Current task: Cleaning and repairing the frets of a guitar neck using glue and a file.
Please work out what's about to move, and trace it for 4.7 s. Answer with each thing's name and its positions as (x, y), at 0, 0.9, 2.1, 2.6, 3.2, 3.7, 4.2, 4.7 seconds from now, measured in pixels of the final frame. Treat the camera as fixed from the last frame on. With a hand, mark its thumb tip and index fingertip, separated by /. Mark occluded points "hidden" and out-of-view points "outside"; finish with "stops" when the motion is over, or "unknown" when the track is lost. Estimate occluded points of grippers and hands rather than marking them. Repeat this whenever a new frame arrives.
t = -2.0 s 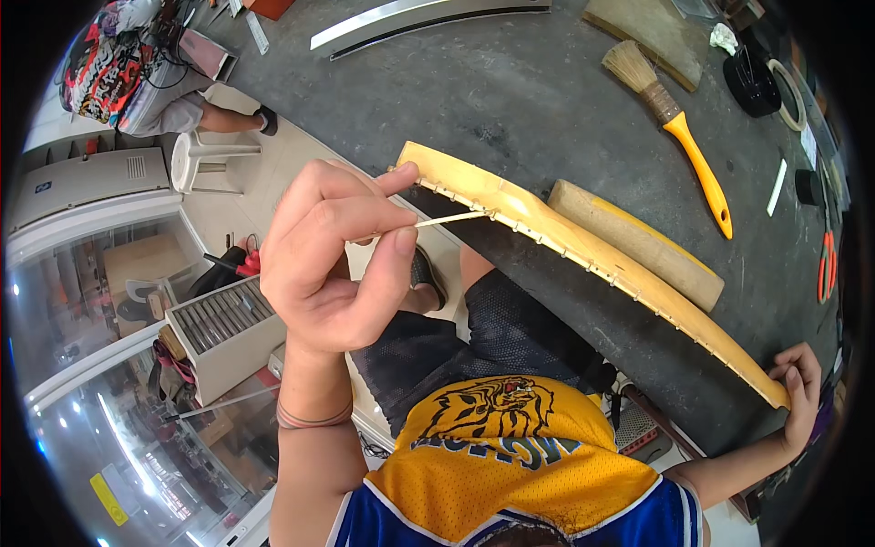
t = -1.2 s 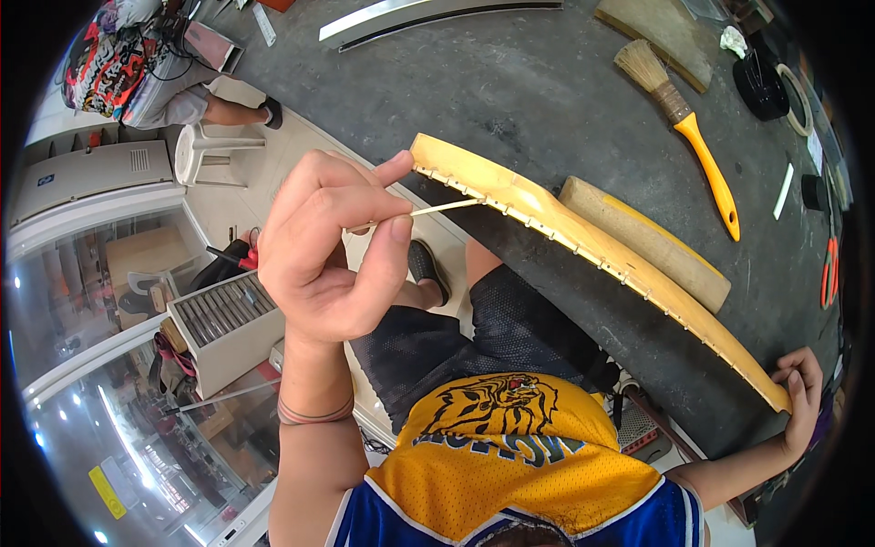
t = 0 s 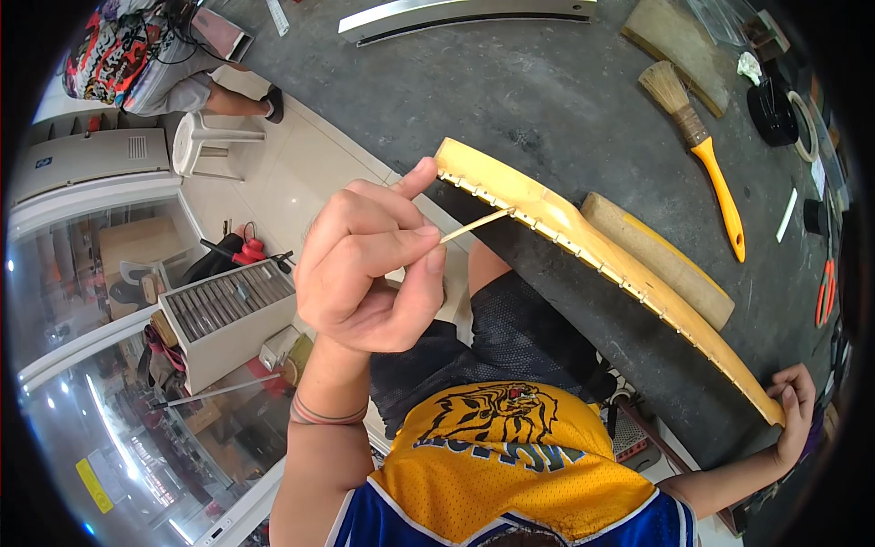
thin wooden stick: (462, 230) (463, 231) (397, 176) (372, 94) outside outside outside (439, 202)
maple guitar neck: (628, 273) (638, 273) (685, 285) (662, 270) (614, 287) (604, 296) (609, 285) (641, 283)
left hand: (436, 230)/(432, 228) (436, 232)/(434, 231) (369, 189)/(364, 177) (322, 118)/(326, 92) outside outside outside (397, 190)/(394, 182)

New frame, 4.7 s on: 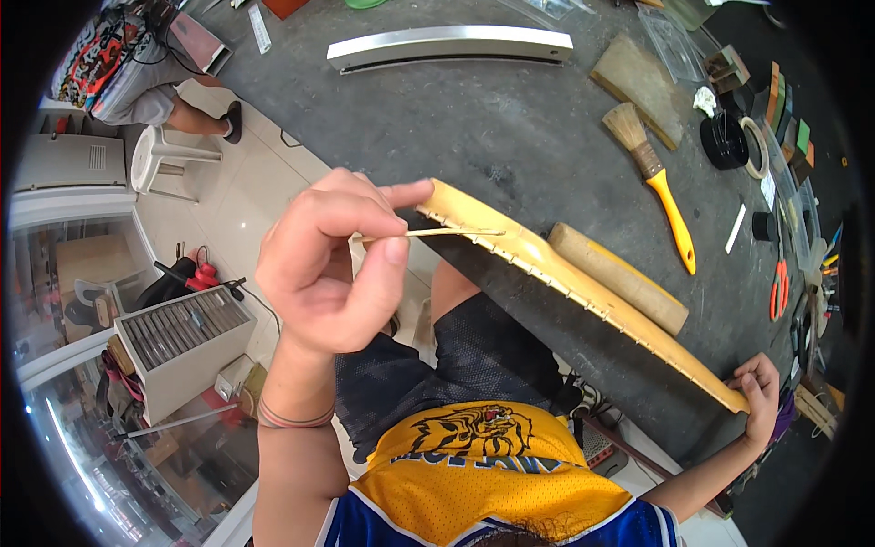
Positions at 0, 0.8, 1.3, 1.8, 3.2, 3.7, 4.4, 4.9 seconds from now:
thin wooden stick: (432, 232) (437, 249) (443, 248) (443, 247) (456, 261) stops
maple guitar neck: (597, 299) (613, 272) (608, 269) (606, 270) (598, 266) (599, 266) (599, 266) (608, 274)
left hand: (392, 221)/(391, 213) (403, 244)/(406, 247) (406, 244)/(413, 245) (407, 243)/(411, 246) (419, 268)/(421, 271) (418, 263)/(426, 268) (410, 264)/(418, 269) (417, 266)/(422, 273)

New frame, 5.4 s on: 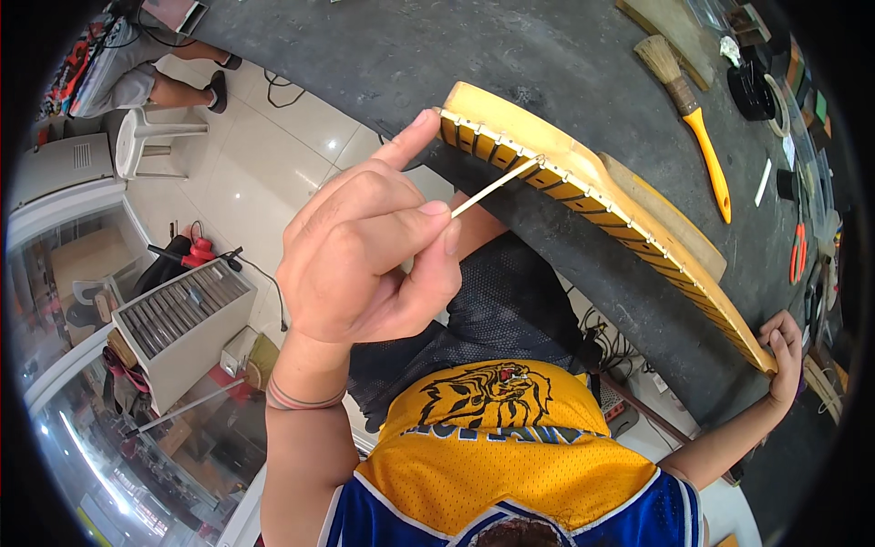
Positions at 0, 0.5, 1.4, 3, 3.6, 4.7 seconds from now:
thin wooden stick: (484, 191) (484, 185) outside outside outside outside
maple guitar neck: (638, 224) (644, 226) (594, 251) (584, 257) (584, 256) (588, 249)
left hand: (447, 202)/(443, 210) (436, 194)/(448, 191) outside outside outside outside

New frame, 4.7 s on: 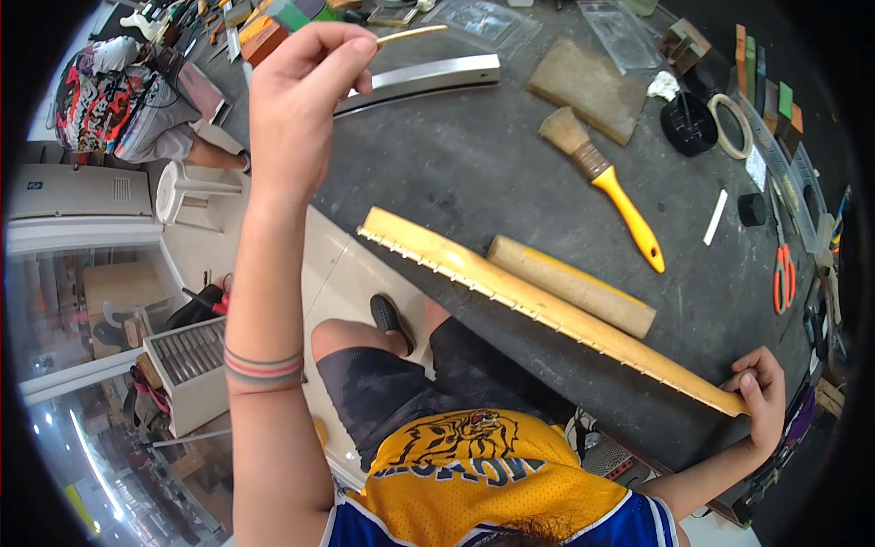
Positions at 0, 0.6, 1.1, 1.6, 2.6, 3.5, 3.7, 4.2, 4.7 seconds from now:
thin wooden stick: (399, 36) (373, 256) (368, 252) (374, 254) (393, 260) stops
maple guitar neck: (552, 312) (575, 299) (600, 274) (611, 274) (594, 269) stops
left hand: (365, 44)/(373, 43) (349, 253)/(353, 247) (347, 248)/(354, 244) (351, 249)/(357, 246) (371, 254)/(377, 250) stops
right hand: (745, 369)/(741, 366) (748, 372)/(747, 363) (756, 366)/(754, 359) stops

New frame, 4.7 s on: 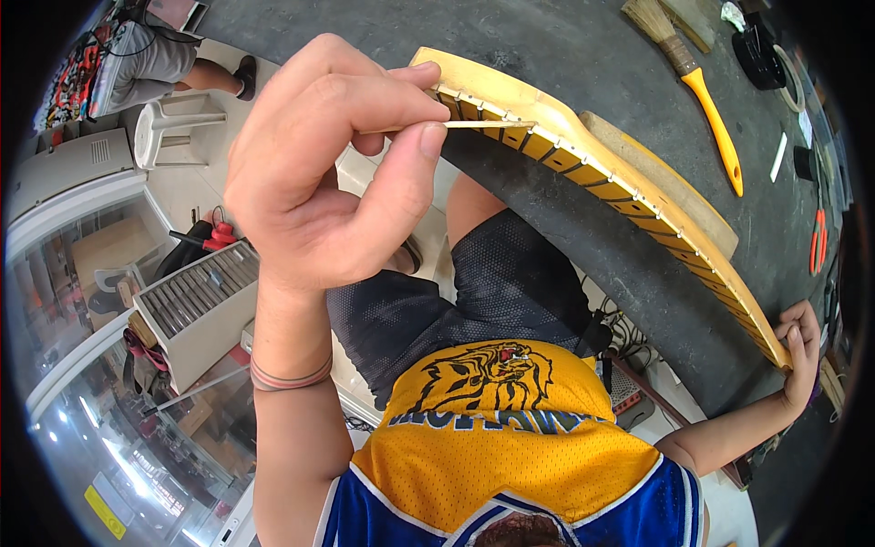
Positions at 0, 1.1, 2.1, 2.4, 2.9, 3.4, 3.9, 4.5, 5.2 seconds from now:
thin wooden stick: (454, 124) (427, 118) (431, 109) outside outside outside outside outside (425, 106)
maple guitar neck: (632, 187) (639, 190) (646, 191) (619, 206) (609, 220) (600, 226) (599, 227) (609, 216) (625, 207)
left hand: (412, 117)/(429, 106) (386, 112)/(405, 100) (385, 105)/(404, 89) outside outside outside outside outside (375, 99)/(396, 85)

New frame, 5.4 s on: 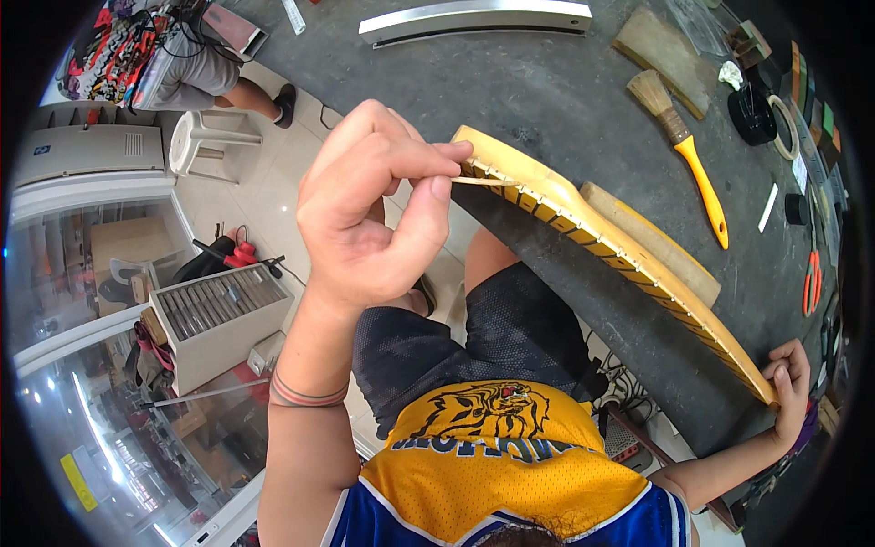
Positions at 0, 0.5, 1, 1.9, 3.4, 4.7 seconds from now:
thin wooden stick: (462, 181) (472, 180) (471, 181) (462, 176) (488, 190) (453, 158)
maple guitar neck: (633, 263) (628, 250) stops
left hand: (429, 166)/(451, 163) (438, 170)/(455, 162) (434, 171)/(451, 163) (430, 164)/(445, 158) (455, 176)/(476, 172) (415, 157)/(431, 143)

